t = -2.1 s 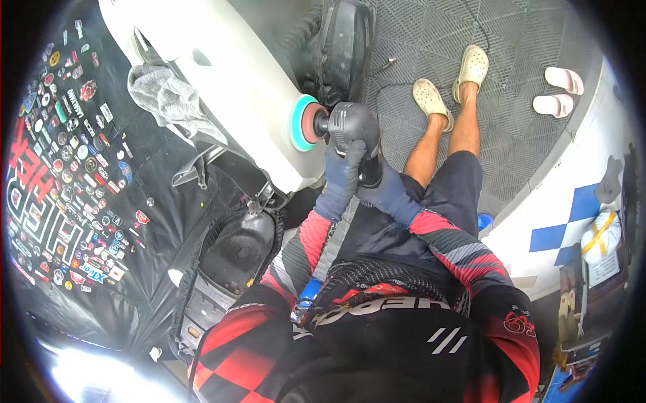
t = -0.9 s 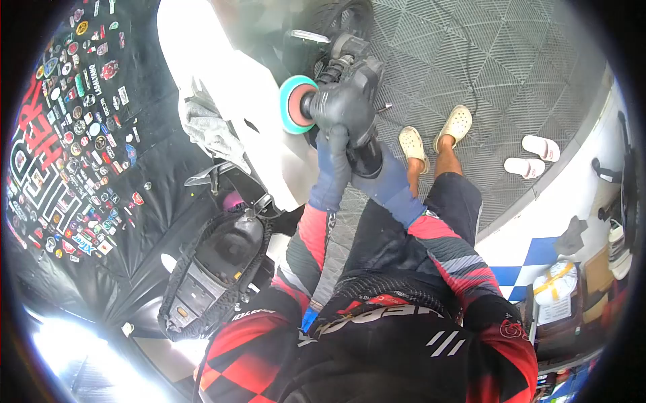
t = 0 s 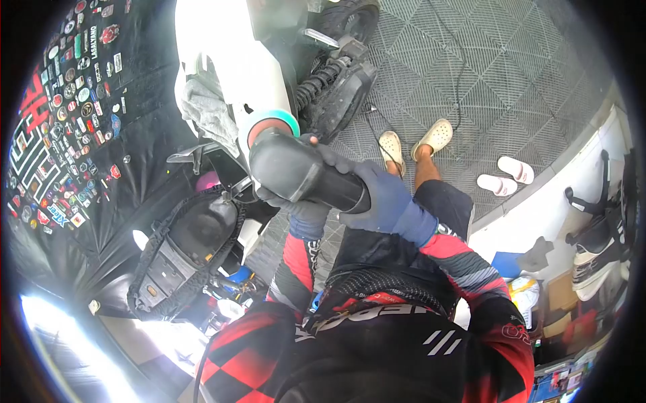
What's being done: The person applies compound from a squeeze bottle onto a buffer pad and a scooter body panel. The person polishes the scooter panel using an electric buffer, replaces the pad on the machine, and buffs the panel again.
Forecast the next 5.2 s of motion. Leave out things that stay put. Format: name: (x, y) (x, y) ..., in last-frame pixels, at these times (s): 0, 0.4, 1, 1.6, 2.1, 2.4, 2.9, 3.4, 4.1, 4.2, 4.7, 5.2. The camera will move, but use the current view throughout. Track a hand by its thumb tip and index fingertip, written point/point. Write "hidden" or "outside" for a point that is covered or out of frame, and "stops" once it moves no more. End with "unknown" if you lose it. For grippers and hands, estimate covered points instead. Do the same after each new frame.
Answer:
black electric buffer with green pad: (298, 169) (290, 137) (288, 144) (284, 189) (277, 168) (273, 185) (256, 168) (248, 162) (242, 141) (244, 128) (307, 210) (328, 195)
left hand: (247, 193)/(313, 132) (228, 162)/(310, 103) (231, 166)/(307, 109) (260, 197)/(291, 166) (247, 193)/(280, 150) (250, 201)/(282, 166) (256, 185)/(263, 149) (231, 171)/(244, 144) (214, 161)/(228, 134) (208, 163)/(230, 118) (308, 226)/(300, 209) (329, 234)/(334, 215)
right hand: (344, 215)/(350, 164) (338, 199)/(343, 141) (333, 201)/(337, 151) (315, 241)/(322, 197) (311, 217)/(312, 180) (308, 241)/(307, 200) (263, 238)/(283, 194) (235, 209)/(266, 169) (246, 180)/(279, 141) (262, 172)/(290, 121) (330, 245)/(322, 200) (345, 248)/(350, 211)

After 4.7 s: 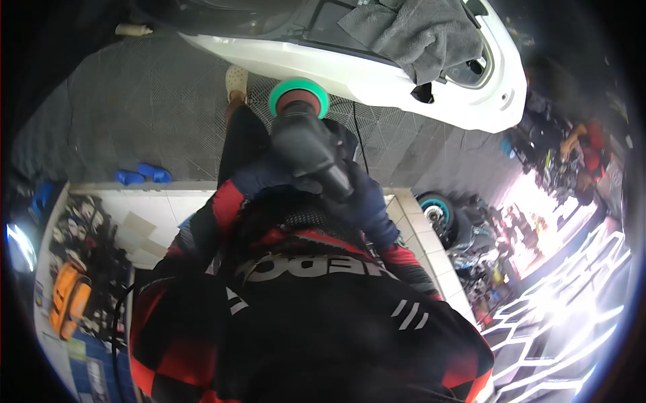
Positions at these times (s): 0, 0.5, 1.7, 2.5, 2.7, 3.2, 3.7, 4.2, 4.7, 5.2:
black electric buffer with green pad: (306, 143) (317, 140) (319, 128) (308, 126) (250, 117) (288, 115) (313, 121) (216, 100) (217, 97) (319, 118)
left hand: (324, 171)/(335, 153) (304, 178)/(321, 166) (301, 175)/(325, 149) (289, 183)/(322, 159) (249, 169)/(282, 134) (289, 175)/(318, 141) (305, 169)/(325, 144) (225, 142)/(238, 106) (223, 145)/(241, 115) (301, 167)/(310, 144)
right hand: (325, 197)/(345, 158) (286, 191)/(321, 167) (282, 165)/(314, 147) (268, 169)/(307, 152) (244, 164)/(283, 139) (270, 164)/(306, 141) (280, 161)/(310, 140) (219, 140)/(251, 114) (218, 138)/(248, 115) (275, 149)/(294, 139)

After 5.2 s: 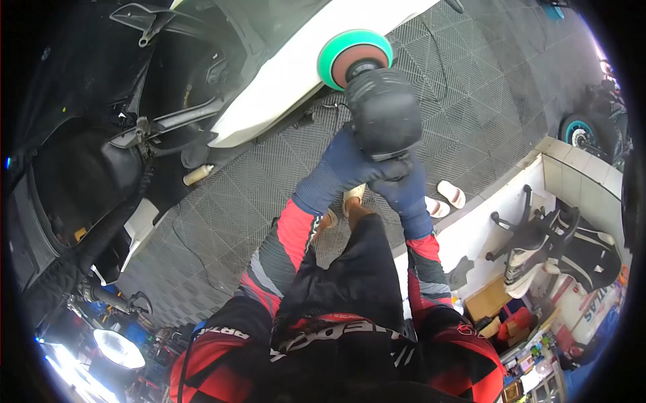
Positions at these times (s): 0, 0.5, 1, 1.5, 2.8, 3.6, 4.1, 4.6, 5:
black electric buffer with green pad: (380, 106) (286, 164) (260, 175) (296, 169) (349, 114) (385, 89) (413, 85) stops
left hand: (406, 169)/(398, 140) (315, 192)/(311, 160) (255, 215)/(281, 164) (299, 198)/(309, 170) (373, 144)/(367, 113) (405, 138)/(400, 116) (431, 127)/(429, 100) (433, 123)/(429, 96) (432, 120)/(428, 93)
right hand: (370, 176)/(382, 151) (310, 202)/(320, 151) (307, 203)/(289, 163) (311, 209)/(296, 171) (359, 164)/(323, 129) (385, 141)/(357, 97) (418, 136)/(386, 102) (415, 133)/(381, 106) (421, 128)/(386, 101)

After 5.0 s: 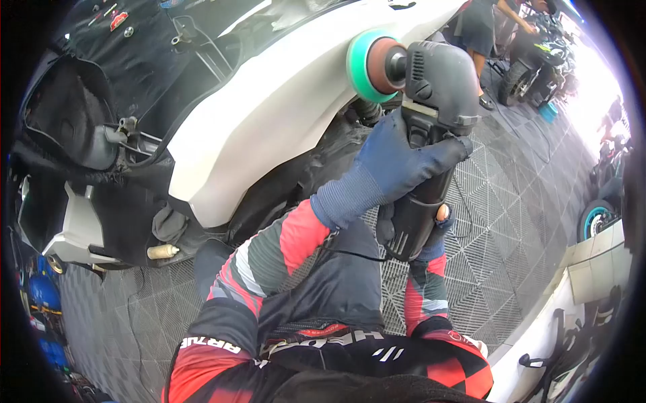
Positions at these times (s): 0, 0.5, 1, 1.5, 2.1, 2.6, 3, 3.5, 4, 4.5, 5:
black electric buffer with green pad: (432, 116) (341, 132) (219, 212) (292, 166) (315, 137) (214, 201) (228, 200) (377, 113) (263, 163) (185, 219) (259, 167)
left hand: (463, 145)/(449, 121) (356, 212)/(359, 161) (228, 269)/(262, 200) (310, 223)/(319, 148) (313, 157)/(352, 129) (184, 259)/(250, 188) (219, 266)/(279, 174) (405, 157)/(392, 115) (221, 179)/(309, 144) (125, 216)/(229, 181) (197, 172)/(267, 129)
right hand: (447, 204)/(396, 180) (359, 240)/(336, 179) (264, 294)/(254, 236) (321, 267)/(305, 195) (326, 255)/(298, 211) (233, 292)/(243, 229) (259, 291)/(258, 224) (381, 218)/(342, 166) (269, 272)/(257, 215) (221, 327)/(217, 244) (334, 282)/(316, 235)

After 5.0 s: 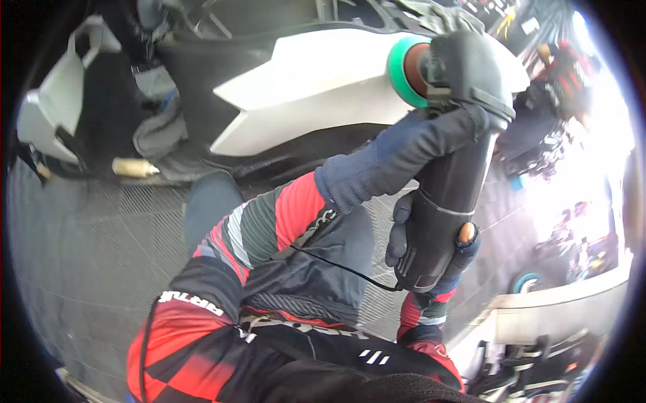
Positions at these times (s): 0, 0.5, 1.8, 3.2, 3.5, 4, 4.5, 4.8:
black electric buffer with green pad: (456, 126) (410, 106) (341, 126) (253, 148) (215, 138) (397, 275) (414, 330) (430, 328)
cream squeeze bottle of compound: (133, 167) (133, 167) (133, 167) (126, 172) (128, 168) (147, 148) (400, 110) (317, 116)
left hand: (474, 109)/(487, 114) (382, 156)/(403, 99) (321, 187)/(369, 132) (269, 243)/(253, 138) (223, 200)/(208, 139) (362, 299)/(372, 237) (391, 338)/(408, 302) (413, 343)/(429, 305)
right hand: (478, 221)/(410, 194) (449, 236)/(440, 204) (357, 236)/(376, 179) (134, 186)/(126, 165) (135, 184)/(135, 162) (149, 176)/(152, 151) (300, 88)/(326, 67) (254, 107)/(272, 90)

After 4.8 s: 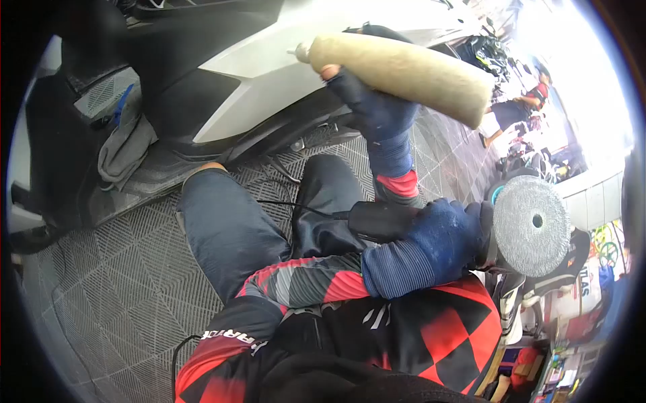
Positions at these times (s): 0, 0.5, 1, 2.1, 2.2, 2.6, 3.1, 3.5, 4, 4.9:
black electric buffer with green pad: (482, 234) (488, 235) (493, 230) (427, 78) (364, 62) (439, 103) (470, 125) (462, 112) (404, 84) (375, 81)
cream squeeze bottle of compound: (399, 73) (435, 56) (392, 57) (117, 191) stops
left hand: (474, 250)/(474, 217) (469, 253)/(474, 219) (471, 255)/(476, 215) outside (171, 384)/(115, 377) (470, 179)/(412, 72) (464, 182)/(457, 99) (466, 158)/(453, 87) (435, 131)/(406, 82) (412, 121)/(393, 85)
right hand: (316, 65)/(333, 46) (380, 35)/(383, 27) (330, 52)/(367, 18) (130, 195)/(128, 182) (168, 179)/(163, 173) (319, 169)/(280, 167) (366, 159)/(337, 140) (407, 161)/(387, 129) (402, 149)/(397, 116) (399, 145)/(376, 93)

